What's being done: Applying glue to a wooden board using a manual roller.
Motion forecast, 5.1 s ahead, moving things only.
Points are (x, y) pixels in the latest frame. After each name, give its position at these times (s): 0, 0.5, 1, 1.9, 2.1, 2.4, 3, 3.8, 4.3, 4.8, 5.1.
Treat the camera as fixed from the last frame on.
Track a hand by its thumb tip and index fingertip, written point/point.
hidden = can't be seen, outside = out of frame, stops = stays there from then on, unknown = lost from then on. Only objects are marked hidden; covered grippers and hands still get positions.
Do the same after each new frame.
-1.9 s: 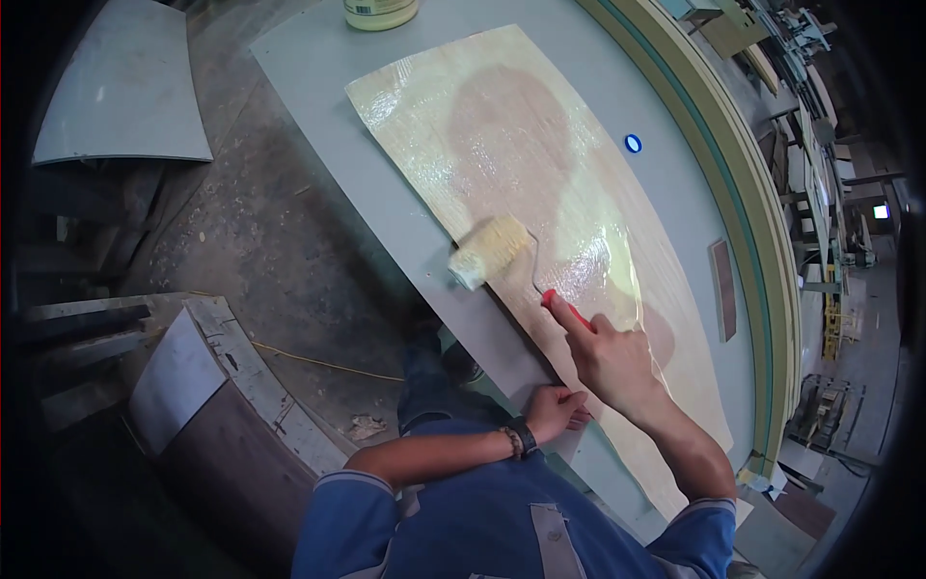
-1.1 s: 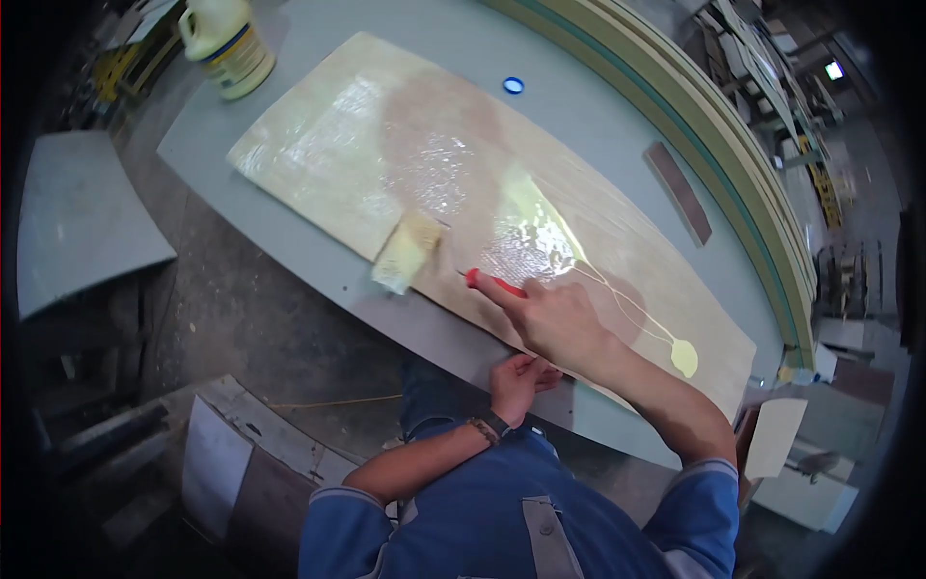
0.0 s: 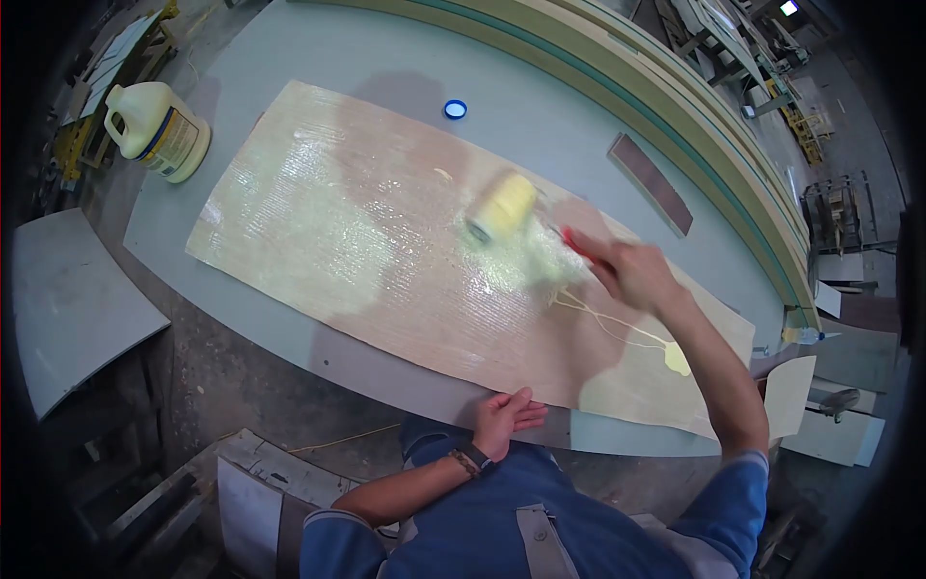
glue roller with red handle: (502, 207) (546, 229) (473, 181) (547, 222) (490, 179) (519, 201) (454, 205) (450, 239) (320, 210) (526, 301) (565, 291)
long thin pale wooden board: (456, 261) (460, 268) (452, 272) (455, 293) (457, 278) (447, 276) (437, 279) (422, 270) (405, 273) (470, 294) (505, 298)
left hand: (527, 389)/(534, 398) (540, 413)/(548, 421) (539, 411)/(547, 420) (535, 431)/(541, 435) (543, 417)/(550, 420) (537, 423)/(542, 426) (537, 421)/(543, 424) (533, 416)/(538, 418) (513, 408)/(519, 411) (505, 396)/(486, 379) (496, 386)/(469, 368)
right hand: (597, 268)/(576, 235) (634, 262)/(610, 233) (581, 208)/(551, 181) (636, 257)/(613, 232) (595, 219)/(569, 196) (614, 227)/(586, 202) (565, 240)/(533, 217) (557, 285)/(523, 255) (429, 233)/(390, 215) (616, 343)/(591, 319) (660, 327)/(638, 304)

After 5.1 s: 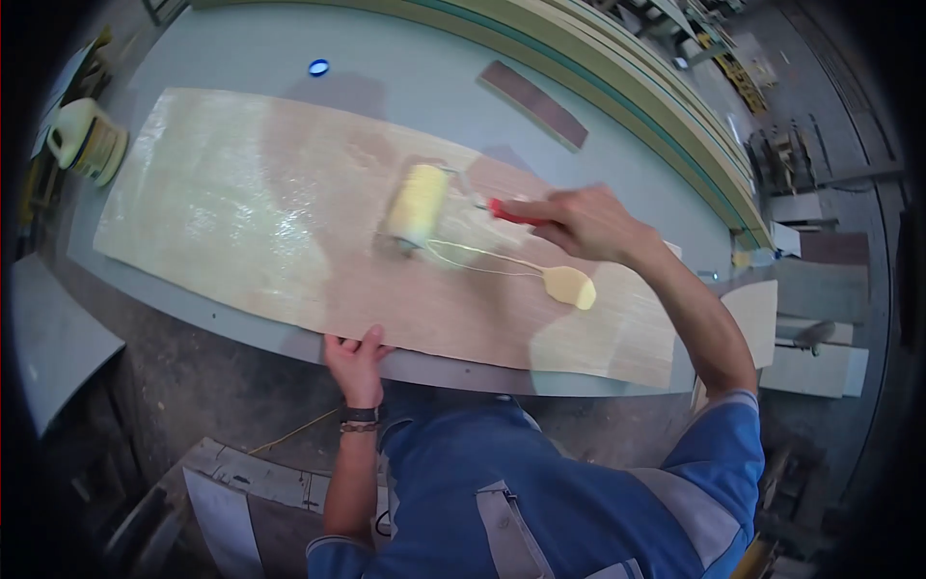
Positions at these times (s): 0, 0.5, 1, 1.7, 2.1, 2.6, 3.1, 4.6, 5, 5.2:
glue roller with red handle: (418, 204) (545, 276) (537, 273) (530, 233) (436, 176) (476, 189) (520, 188) (345, 117) (359, 112) (417, 136)
long thin pale wooden board: (376, 232) (411, 248) (402, 250) (422, 248) (410, 240) (405, 236) (407, 237) (384, 226) (379, 233) (378, 233)
left hand: (379, 326)/(352, 311) (404, 327)/(365, 314) (402, 327)/(367, 319) (396, 325)/(366, 322) (402, 329)/(369, 322) (402, 335)/(368, 328) (402, 338)/(365, 329) (416, 333)/(375, 322) stops
right hand: (544, 232)/(508, 207) (632, 308)/(612, 290) (628, 295)/(601, 277) (617, 269)/(594, 245) (540, 204)/(510, 186) (576, 203)/(550, 184) (607, 208)/(584, 188) (445, 121)/(423, 112) (457, 112)/(437, 102) (515, 143)/(486, 126)

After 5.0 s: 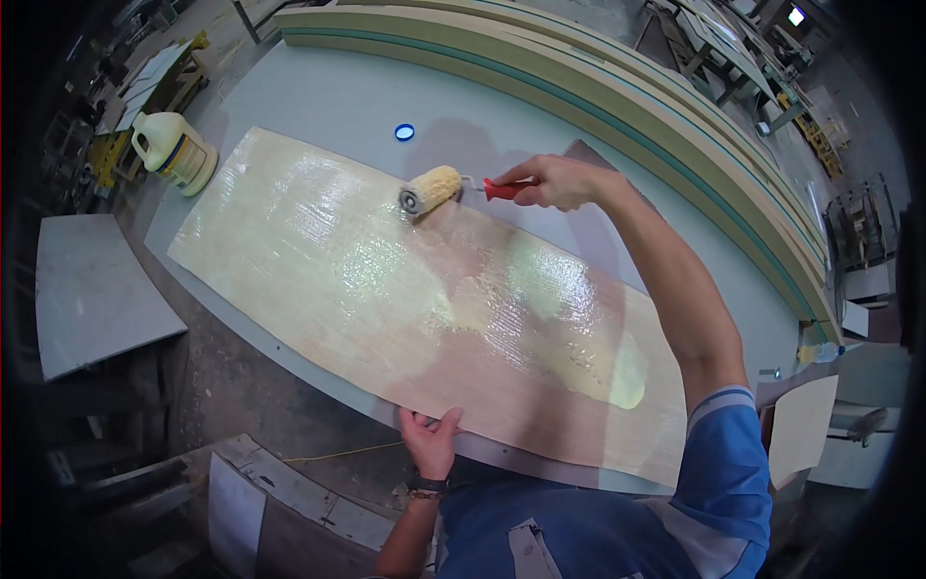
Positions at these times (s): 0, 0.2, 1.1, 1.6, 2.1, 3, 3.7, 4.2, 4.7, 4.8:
glue roller with red handle: (431, 191) (484, 224) (426, 234) (655, 381) (693, 386) (692, 370) (658, 394) (641, 307) (635, 297) (605, 277)
long thin pale wooden board: (441, 308) (440, 308) (456, 311) (501, 331) (522, 346) (544, 357) (545, 358) (555, 351) (539, 352) (539, 350)
left hand: (459, 411)/(421, 390) (458, 411)/(419, 390) (456, 405)/(421, 386) (445, 402)/(413, 387) (430, 399)/(401, 397) (532, 440)/(505, 433) (539, 439)/(510, 432) stops
right hand: (526, 202)/(508, 187) (580, 240)/(554, 219) (524, 277)/(490, 254) (717, 415)/(704, 394) (746, 407)/(735, 392) (743, 382)/(728, 373) (721, 410)/(703, 394) (707, 332)/(688, 315) (703, 314)/(683, 299) (670, 293)/(649, 275)

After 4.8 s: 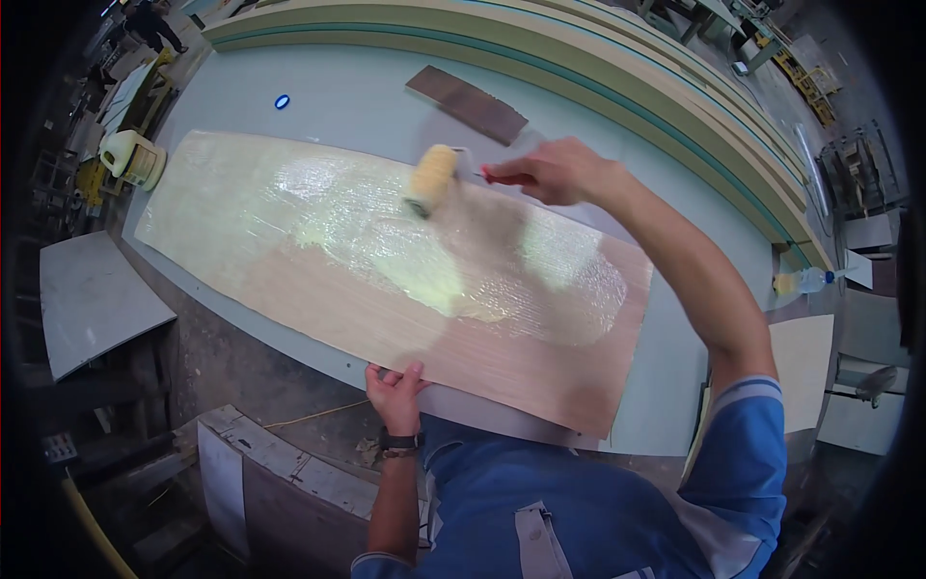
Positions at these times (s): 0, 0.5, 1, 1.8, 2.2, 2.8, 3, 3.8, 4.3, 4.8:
glue roller with red handle: (431, 179) (441, 177) (435, 181) (604, 246) (653, 278) (636, 263) (654, 276) (637, 288) (632, 305) (457, 268)
long thin pale wooden board: (402, 269) (379, 265) (370, 264) (427, 284) (435, 280) (438, 282) (440, 279) (442, 282) (420, 277) (424, 276)
left hand: (416, 364)/(388, 355) (412, 365)/(387, 359) (433, 373)/(410, 363) (416, 375)/(392, 363) (415, 372)/(393, 364) (410, 368)/(392, 363) (410, 367)/(393, 361) (406, 367)/(388, 361) (411, 369)/(391, 361) (416, 363)/(397, 358)
right hand: (523, 188)/(493, 172) (554, 181)/(521, 165) (536, 183)/(506, 169) (697, 277)/(672, 254) (731, 308)/(711, 285) (715, 297)/(694, 275) (731, 310)/(710, 287) (714, 327)/(695, 304) (706, 355)/(687, 334) (555, 304)/(519, 288)

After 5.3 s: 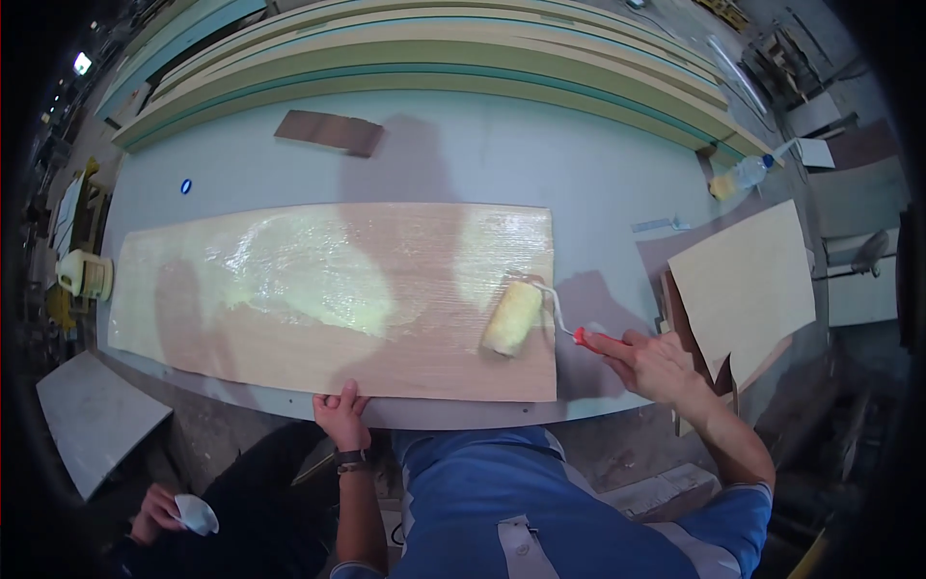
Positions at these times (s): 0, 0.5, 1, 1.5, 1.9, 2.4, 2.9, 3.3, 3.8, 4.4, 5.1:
glue roller with red handle: (512, 318) (518, 264) (532, 243) (538, 269) (541, 316) (304, 305) (293, 318) (270, 283) (234, 296) (369, 321) (227, 304)
long thin pale wooden board: (340, 298) (358, 297) (358, 297) (357, 299) (343, 304) (323, 303) (280, 304) (261, 301) (258, 303) (276, 299) (250, 304)
left hand: (351, 382)/(335, 379) (347, 381)/(332, 379) (348, 381)/(333, 379) (348, 382)/(333, 379) (353, 384)/(336, 380) (345, 379)/(339, 377) (339, 377)/(335, 372) (333, 375)/(333, 372) (328, 371)/(329, 377) (287, 363)/(292, 369) (265, 353)/(265, 359)
right hand: (612, 365)/(591, 341) (576, 361)/(571, 319) (578, 346)/(577, 302) (591, 364)/(586, 322) (638, 357)/(608, 332) (409, 303)/(367, 300) (383, 310)/(341, 302) (340, 275)/(307, 270) (303, 296)/(276, 286) (473, 331)/(426, 315) (291, 293)/(270, 287)

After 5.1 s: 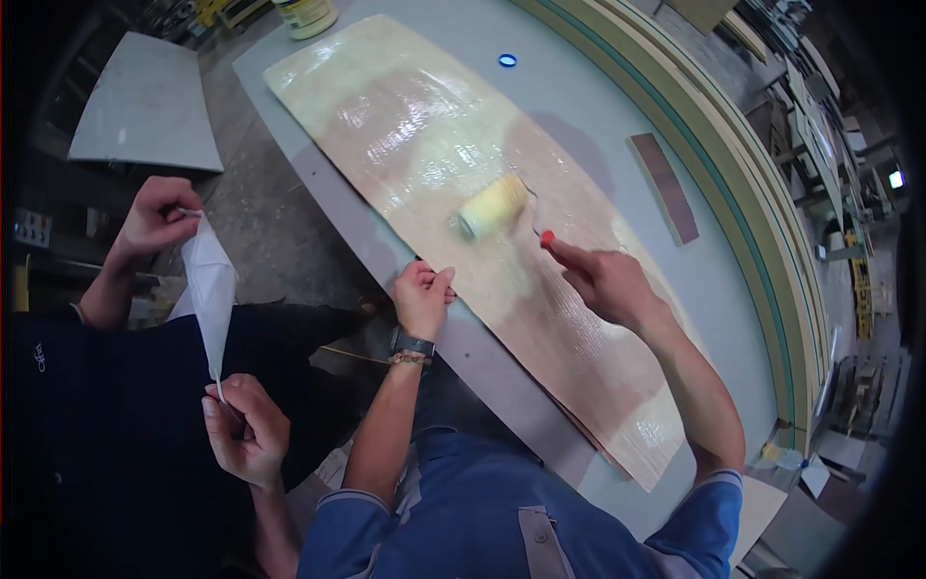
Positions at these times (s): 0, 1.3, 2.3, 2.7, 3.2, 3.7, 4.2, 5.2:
glue roller with red handle: (491, 207) (444, 203) (396, 182) (409, 190) (416, 191) (403, 191) (427, 219) (496, 300)
long thin pale wooden board: (480, 217) (474, 203) (497, 212) (513, 261) (518, 237) (489, 223) (491, 215) (500, 229)
left hand: (449, 268)/(437, 270) (485, 311)/(477, 316) (504, 324)/(486, 326) (547, 397)/(545, 386) (560, 404)/(574, 395) (556, 410)/(566, 402) (547, 406)/(563, 396) (545, 412)/(557, 394)
right hand: (573, 277)/(555, 249) (520, 283)/(499, 244) (462, 232)/(446, 216) (474, 238)/(458, 223) (476, 236)/(460, 224) (472, 230)/(457, 220) (509, 291)/(483, 256) (570, 381)/(549, 337)

